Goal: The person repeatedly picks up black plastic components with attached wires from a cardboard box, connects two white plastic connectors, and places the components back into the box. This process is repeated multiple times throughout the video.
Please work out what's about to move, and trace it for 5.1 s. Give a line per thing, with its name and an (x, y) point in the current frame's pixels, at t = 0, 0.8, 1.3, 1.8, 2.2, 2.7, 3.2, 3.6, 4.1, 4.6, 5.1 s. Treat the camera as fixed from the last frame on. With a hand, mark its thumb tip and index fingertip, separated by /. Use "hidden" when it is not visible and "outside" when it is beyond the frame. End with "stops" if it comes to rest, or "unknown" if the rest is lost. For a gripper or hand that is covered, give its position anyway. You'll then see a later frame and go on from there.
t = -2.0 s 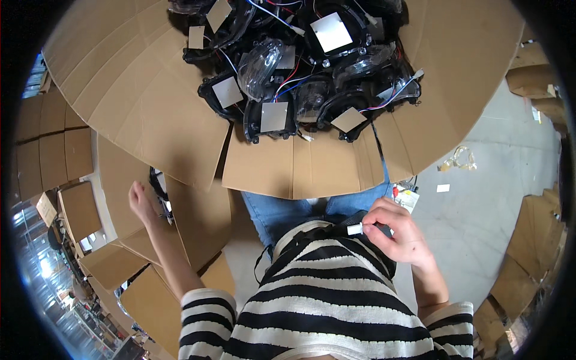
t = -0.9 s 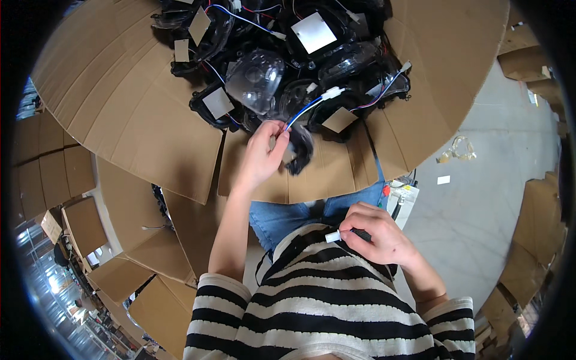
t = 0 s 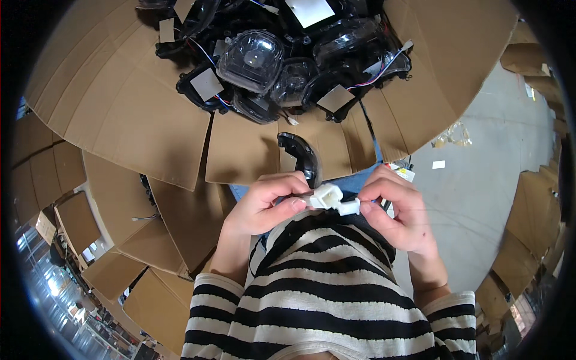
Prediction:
white test plug with cable: (348, 208) (376, 195) (367, 218) (356, 209) (367, 225) (331, 243) (331, 245) (329, 238) (324, 242) (323, 238) (320, 237)
black lamp with wires: (300, 157) (290, 150) (291, 155) (308, 162) (167, 209) (147, 200) stops
black lamp with wires: (250, 61) (250, 61) (250, 61) (250, 61) (250, 61) (250, 61) (252, 63) (284, 78) (284, 80) (257, 159) (277, 155)
black lamp with wires: hidden hidden hidden hidden hidden hidden hidden hidden hidden (244, 98) (280, 130)
left hand: (306, 203)/(310, 203) (303, 192)/(313, 180) (292, 209)/(288, 215) (289, 208)/(287, 217) (82, 282)/(80, 274) (130, 188)/(134, 185) (253, 48)/(238, 33) (281, 87)/(280, 83) (283, 57)/(278, 58) (250, 137)/(255, 141) (277, 160)/(277, 131)
right hand: (362, 208)/(364, 205) (389, 198)/(388, 193) (384, 214)/(384, 209) (372, 209)/(377, 206) (382, 223)/(383, 219) (345, 241)/(343, 236) (345, 243)/(344, 238) (343, 235)/(343, 230) (337, 240)/(337, 235) (337, 234)/(337, 229) (335, 235)/(336, 230)

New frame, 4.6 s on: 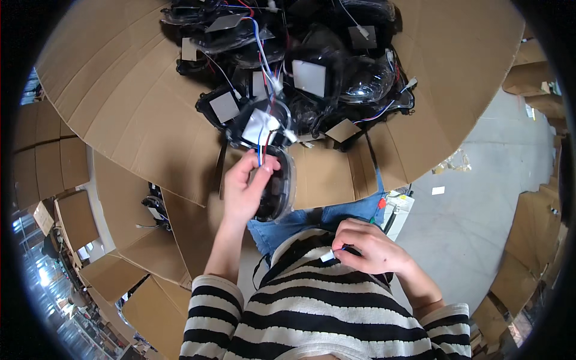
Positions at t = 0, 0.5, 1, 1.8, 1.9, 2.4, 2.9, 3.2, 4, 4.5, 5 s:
white test plug with cable: (328, 256) (326, 256) (315, 235) (354, 223) (354, 228) (349, 238) (340, 239) (365, 231) (346, 237) (337, 242) (330, 245)
black lamp with wires: (274, 184) (293, 182) (297, 197) (293, 174) (298, 177) (298, 195) (300, 200) (289, 201) (161, 208) stops
black lamp with wires: (261, 126) (293, 158) stops
left hand: (268, 164)/(272, 168) (292, 187)/(293, 160) (300, 192)/(284, 161) (304, 201)/(310, 176) (296, 204)/(307, 188) (287, 236)/(293, 242) (289, 242)/(288, 253) (201, 275)/(212, 270) (204, 174)/(201, 169) (280, 122)/(279, 122) (285, 127)/(284, 129)
right hand: (341, 253)/(341, 249) (339, 254)/(340, 250) (327, 239)/(332, 233) (366, 224)/(369, 222) (368, 229)/(371, 227) (364, 236)/(364, 232) (354, 239)/(358, 235) (379, 233)/(382, 229) (358, 238)/(360, 236) (349, 242)/(351, 238) (342, 242)/(343, 240)

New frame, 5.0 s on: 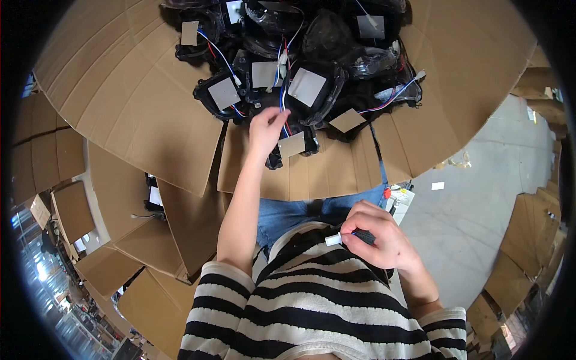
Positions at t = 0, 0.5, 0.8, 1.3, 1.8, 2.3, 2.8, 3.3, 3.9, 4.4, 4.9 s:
white test plug with cable: (334, 240) (328, 239) (336, 226) (337, 198) (363, 220) (363, 221) (361, 220) (362, 230) (343, 232) (347, 234) (337, 236)
black lamp with wires: (292, 147) (295, 163) (286, 173) (303, 168) (299, 172) (296, 169) (278, 170) (138, 245) (148, 189) stops
black lamp with wires: (311, 89) (311, 89) (311, 89) (311, 89) (311, 89) (311, 89) (311, 89) (311, 89) (311, 89) (307, 92) (268, 151)
left hand: (287, 115)/(285, 117) (291, 169)/(303, 162) (295, 186)/(302, 169) (299, 192)/(309, 172) (304, 209)/(307, 200) (304, 207)/(307, 200) (303, 217)/(308, 211) (65, 260)/(62, 259) (287, 107)/(287, 104) (288, 67)/(291, 73) (273, 138)/(279, 129)
right hand: (346, 237)/(348, 235) (342, 235)/(345, 232) (350, 226)/(353, 221) (349, 203)/(355, 201) (375, 221)/(378, 214) (374, 220)/(377, 221) (370, 222)/(375, 221) (373, 230)/(375, 228) (356, 232)/(357, 229) (360, 235)/(361, 233) (350, 237)/(352, 233)

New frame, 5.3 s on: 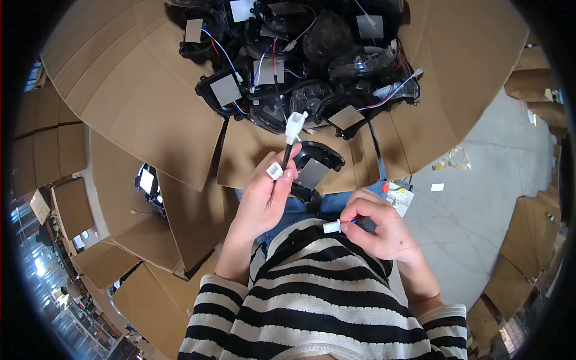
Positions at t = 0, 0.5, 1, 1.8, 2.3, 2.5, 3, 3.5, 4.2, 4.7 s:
white test plug with cable: (332, 227) (337, 223) (335, 229) (375, 220) (364, 231) (366, 239) (367, 229) (354, 220) (347, 228) (341, 237)
black lamp with wires: (312, 170) (292, 184) (313, 183) (306, 168) (312, 171) (306, 176) (134, 221) (150, 170) hidden hidden
black lamp with wires: (272, 36) (272, 36) (272, 36) (272, 36) (272, 36) (272, 36) (272, 36) (272, 36) (271, 93) (307, 142)
left hand: (288, 169)/(296, 148) (306, 248)/(309, 242) (309, 253)/(294, 245) (306, 209)/(313, 209) (306, 221)/(303, 229) (309, 237)/(306, 243) (70, 256)/(72, 247) (252, 129)/(233, 110) (246, 44)/(277, 35) (320, 172)/(329, 168)
right hand: (346, 227)/(349, 224) (352, 221)/(354, 218) (351, 229)/(354, 222) (389, 221)/(388, 216) (378, 232)/(384, 229) (376, 239)/(379, 234) (378, 229)/(379, 226) (367, 220)/(367, 219) (360, 228)/(360, 226) (355, 237)/(354, 236)

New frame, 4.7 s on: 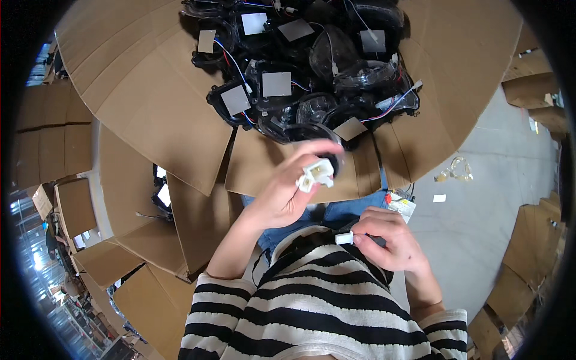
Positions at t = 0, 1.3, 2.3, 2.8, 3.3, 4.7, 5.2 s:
white test plug with cable: (344, 238) (343, 188) (377, 218) (372, 215) (371, 206) (378, 226) (368, 224)
black lamp with wires: (314, 148) (298, 161) (319, 168) (321, 175) (319, 170) hidden hidden
black lamp with wires: (347, 125) (347, 125) (347, 125) (347, 125) (347, 125) (348, 119) (368, 178)
left hand: (325, 176)/(334, 173) (312, 183)/(329, 152) (316, 210)/(322, 206) (313, 209)/(319, 208) (313, 206)/(317, 207) (371, 127)/(369, 115) (358, 149)/(363, 152)
right hand: (357, 238)/(357, 237) (356, 196)/(359, 198) (392, 220)/(391, 218) (391, 218)/(393, 219) (385, 208)/(386, 207) (390, 230)/(389, 230) (383, 226)/(382, 225)

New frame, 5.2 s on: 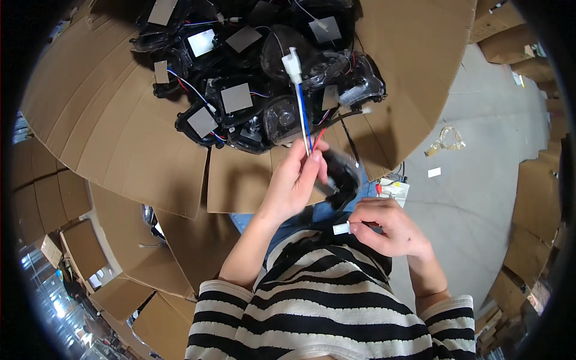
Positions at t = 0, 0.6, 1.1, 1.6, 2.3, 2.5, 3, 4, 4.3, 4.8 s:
white test plug with cable: (341, 229) (334, 229) (317, 224) (321, 211) (342, 212) (339, 207) (403, 207) (537, 82) (534, 79) (529, 77)
black lamp with wires: (337, 178) (284, 189) (274, 191) (269, 164) (275, 171) (266, 175) (117, 259) hidden hidden hidden
left hand: (316, 153)/(325, 154) (301, 204)/(311, 182) (298, 199)/(299, 165) (291, 188)/(294, 160) (284, 212)/(295, 200) (281, 213)/(288, 198) (74, 277)/(73, 274) (418, 351)/(439, 335) (460, 301)/(474, 289) (431, 329)/(458, 317)
right hand: (357, 229)/(356, 227) (349, 230)/(351, 229) (330, 225)/(331, 227) (335, 212)/(335, 216) (358, 212)/(357, 212) (352, 207)/(353, 209) (414, 203)/(412, 211) (538, 78)/(537, 77) (534, 71)/(533, 73) (537, 72)/(536, 74)

